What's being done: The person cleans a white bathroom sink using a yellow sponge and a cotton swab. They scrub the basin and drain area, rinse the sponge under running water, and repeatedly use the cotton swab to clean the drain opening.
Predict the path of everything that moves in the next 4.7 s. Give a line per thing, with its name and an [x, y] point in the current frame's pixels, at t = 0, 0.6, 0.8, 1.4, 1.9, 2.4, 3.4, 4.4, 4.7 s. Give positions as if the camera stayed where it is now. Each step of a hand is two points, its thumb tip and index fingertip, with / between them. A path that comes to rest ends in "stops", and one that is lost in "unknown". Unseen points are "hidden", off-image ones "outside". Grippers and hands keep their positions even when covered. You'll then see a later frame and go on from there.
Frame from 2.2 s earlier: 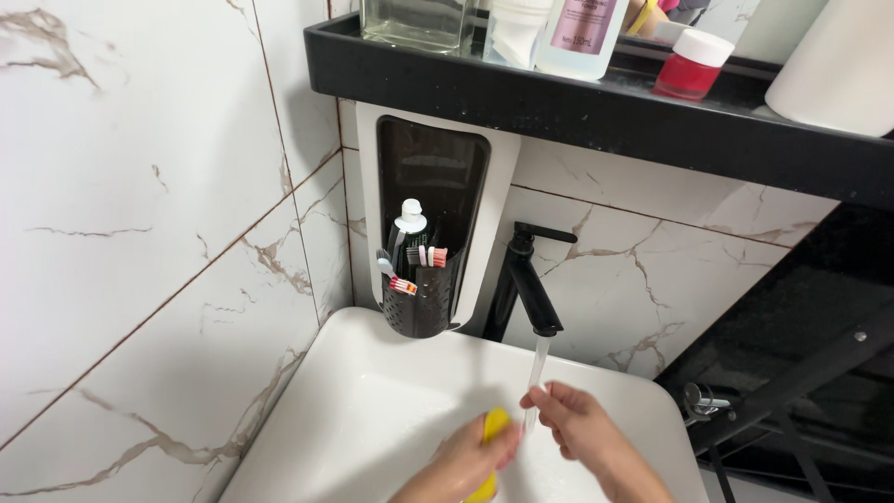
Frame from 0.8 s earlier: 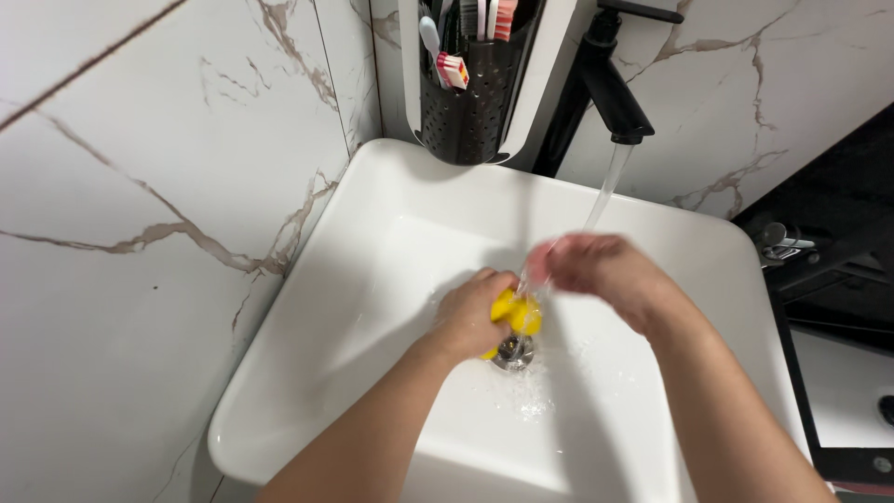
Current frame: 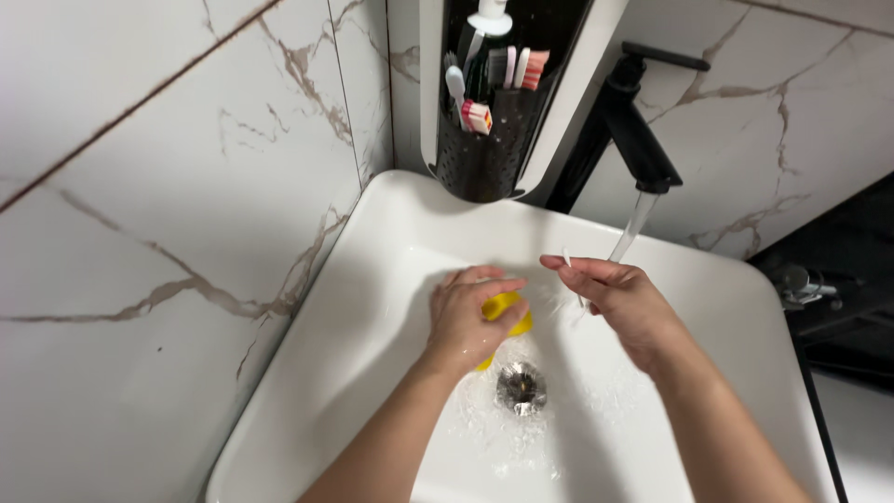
yellow sponge with pink scouring side: [503, 319] [477, 344] [528, 353] [495, 362] [604, 337] [559, 277] [495, 266] [533, 472] [524, 407]
white cotton swab: [573, 277] [473, 252] [477, 259] [480, 272] [513, 296] [500, 279] [473, 241] [524, 335] [521, 310]
left hand: [520, 306]/[521, 283] [460, 266]/[470, 256] [469, 267]/[480, 263] [488, 288]/[493, 285] [505, 313]/[507, 309] [519, 328]/[531, 321] [473, 254]/[475, 247] [522, 332]/[530, 331] [504, 313]/[511, 313]
right hand: [561, 273]/[547, 274] [473, 355]/[471, 315] [529, 355]/[537, 319] [512, 354]/[513, 339] [619, 302]/[594, 327] [578, 214]/[525, 242] [468, 280]/[509, 255] [529, 487]/[508, 463] [535, 422]/[513, 391]

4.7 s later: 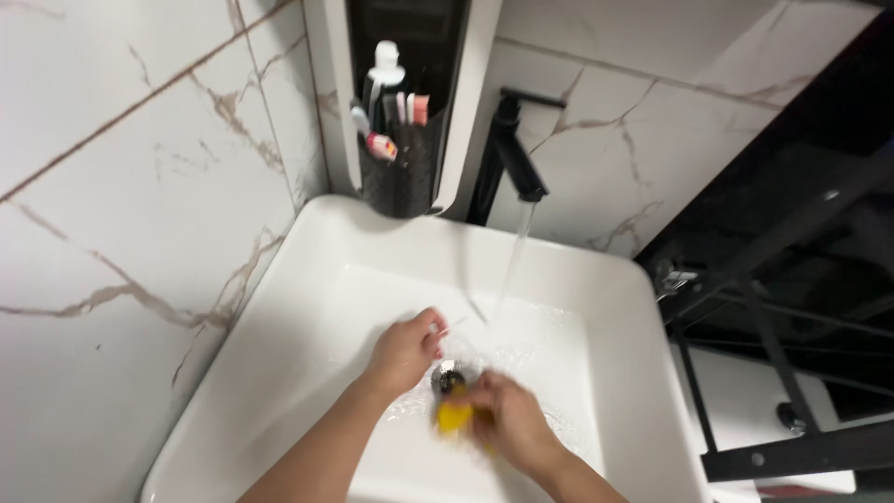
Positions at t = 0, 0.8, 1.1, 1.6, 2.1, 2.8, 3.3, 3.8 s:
yellow sponge with pink scouring side: [461, 415] [414, 454] [508, 304] [508, 254] [549, 245] [556, 331] [462, 322] [545, 287]
white cotton swab: [453, 327] [358, 353] hidden hidden hidden hidden hidden hidden
left hand: [437, 331]/[444, 331] [348, 367]/[355, 368] [397, 332]/[395, 360] [522, 303]/[523, 306] [485, 291]/[458, 332] [458, 310]/[441, 346] [443, 292]/[447, 304] [433, 316]/[437, 318]
right hand: [471, 428]/[450, 402] [402, 436]/[388, 434] [513, 267]/[487, 271] [516, 183]/[524, 246] [533, 244]/[552, 220] [556, 364]/[530, 304] [469, 291]/[451, 317] [564, 228]/[559, 268]

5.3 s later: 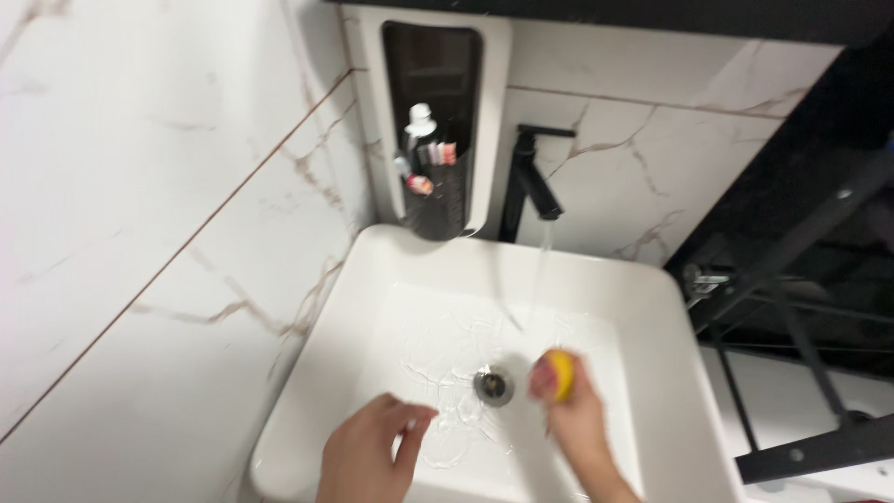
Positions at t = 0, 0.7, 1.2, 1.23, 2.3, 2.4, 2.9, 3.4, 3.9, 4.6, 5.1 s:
yellow sponge with pink scouring side: [555, 376] [500, 300] [520, 283] [519, 285] [500, 379] [498, 381] [535, 342] [540, 335] [525, 289] [557, 259] [545, 277]
left hand: [416, 426]/[429, 416] outside outside outside [471, 360]/[475, 361] [475, 353]/[477, 355] [482, 355]/[494, 339] [473, 344]/[486, 321] [515, 334]/[523, 331] [528, 261]/[544, 271] [545, 258]/[552, 258]
right hand: [537, 366]/[551, 347] [484, 284]/[488, 277] [526, 249]/[509, 252] [526, 257]/[512, 254] [503, 397]/[491, 372] [501, 396]/[488, 386] [524, 340]/[524, 324] [541, 308]/[531, 305] [533, 242]/[530, 275] [546, 224]/[544, 239] [598, 184]/[594, 188]

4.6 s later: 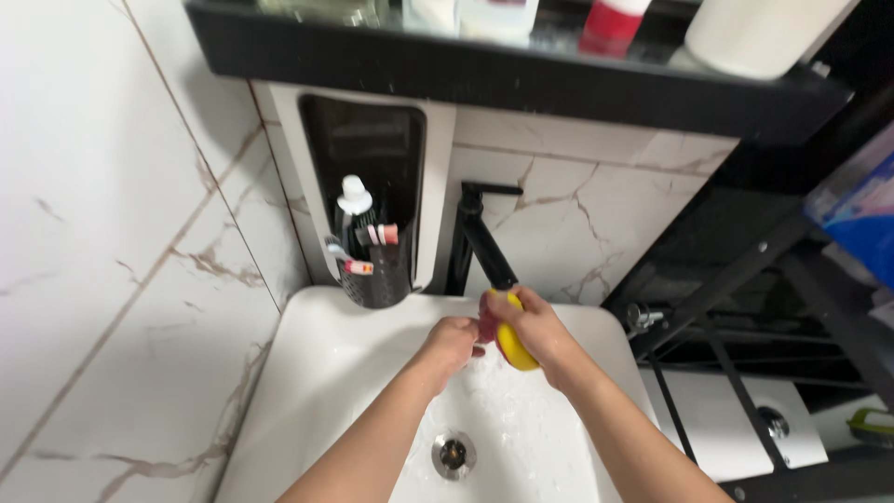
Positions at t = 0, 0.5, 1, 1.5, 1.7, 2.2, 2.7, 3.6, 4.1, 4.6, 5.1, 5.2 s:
yellow sponge with pink scouring side: [508, 330] [496, 340] [493, 330] [433, 364] [448, 344] [404, 400] [422, 373] [425, 382] [440, 373] [446, 380] [410, 391] [400, 394]
black faucet lever handle: [492, 189] [492, 189] [489, 199] [475, 199] [472, 209] [479, 199] stops
left hand: [478, 326]/[495, 332] [495, 321]/[502, 316] [515, 285]/[512, 299] [457, 330]/[431, 340] [473, 332]/[442, 326] [402, 382]/[390, 363] [437, 354]/[429, 390] [441, 367]/[431, 397] [456, 354]/[447, 372] [462, 357]/[443, 365] [424, 365]/[406, 364] [414, 370]/[395, 368]
right hand: [494, 295]/[493, 307] [542, 250]/[538, 251] [499, 211]/[509, 193] [468, 194]/[498, 209] [486, 206]/[473, 245] [539, 380]/[527, 393] [504, 465]/[499, 464] [475, 461]/[476, 453] [466, 440]/[462, 438] [457, 389]/[462, 405] [471, 398]/[464, 380] [483, 406]/[477, 382]

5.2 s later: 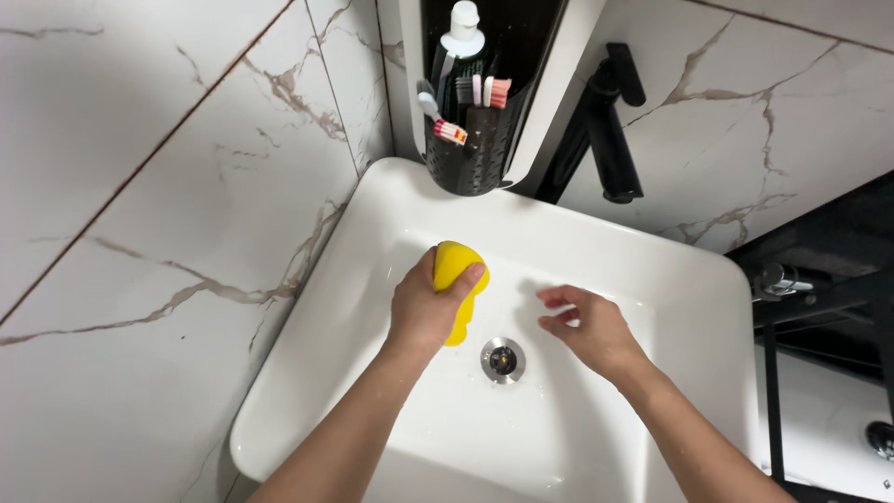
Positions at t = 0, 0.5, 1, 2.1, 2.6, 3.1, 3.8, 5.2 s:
yellow sponge with pink scouring side: [460, 288] [444, 326] [452, 326] [479, 317] [442, 303] stops
white cotton swab: hidden [549, 363] [553, 366] hidden hidden [369, 458] hidden [547, 325]
left hand: [482, 266]/[460, 261] [459, 308]/[444, 300] [468, 313]/[447, 306] [490, 331]/[475, 293] [443, 375]/[444, 369] [368, 464]/[369, 442] [357, 498]/[355, 483] [521, 317]/[532, 288]
right hand: [542, 324]/[541, 299] [557, 364]/[554, 364] [558, 376]/[552, 367] [499, 337]/[500, 334] [451, 382]/[450, 372] [376, 449]/[375, 452] outside [544, 335]/[543, 335]

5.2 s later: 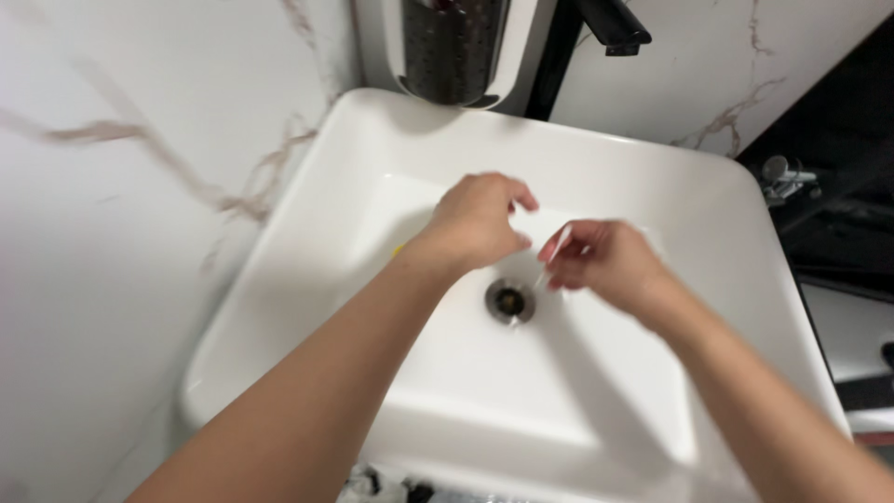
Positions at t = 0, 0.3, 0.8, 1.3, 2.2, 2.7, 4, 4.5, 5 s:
white cotton swab: [553, 257] [532, 281] [540, 283] [527, 306] [525, 290] [523, 281] [539, 284] [530, 300] [526, 303]
left hand: [524, 247]/[531, 214] [528, 248]/[535, 249] [513, 255]/[518, 251] [517, 260]/[519, 258] [508, 259]/[520, 257] [505, 260]/[514, 259] stops
right hand: [551, 268]/[550, 269] [536, 284]/[526, 274] [541, 282]/[542, 278] [524, 305]/[516, 294] [534, 297]/[528, 293] [529, 284]/[525, 281] [544, 289]/[541, 274] [537, 308]/[527, 292] [534, 307]/[528, 295]

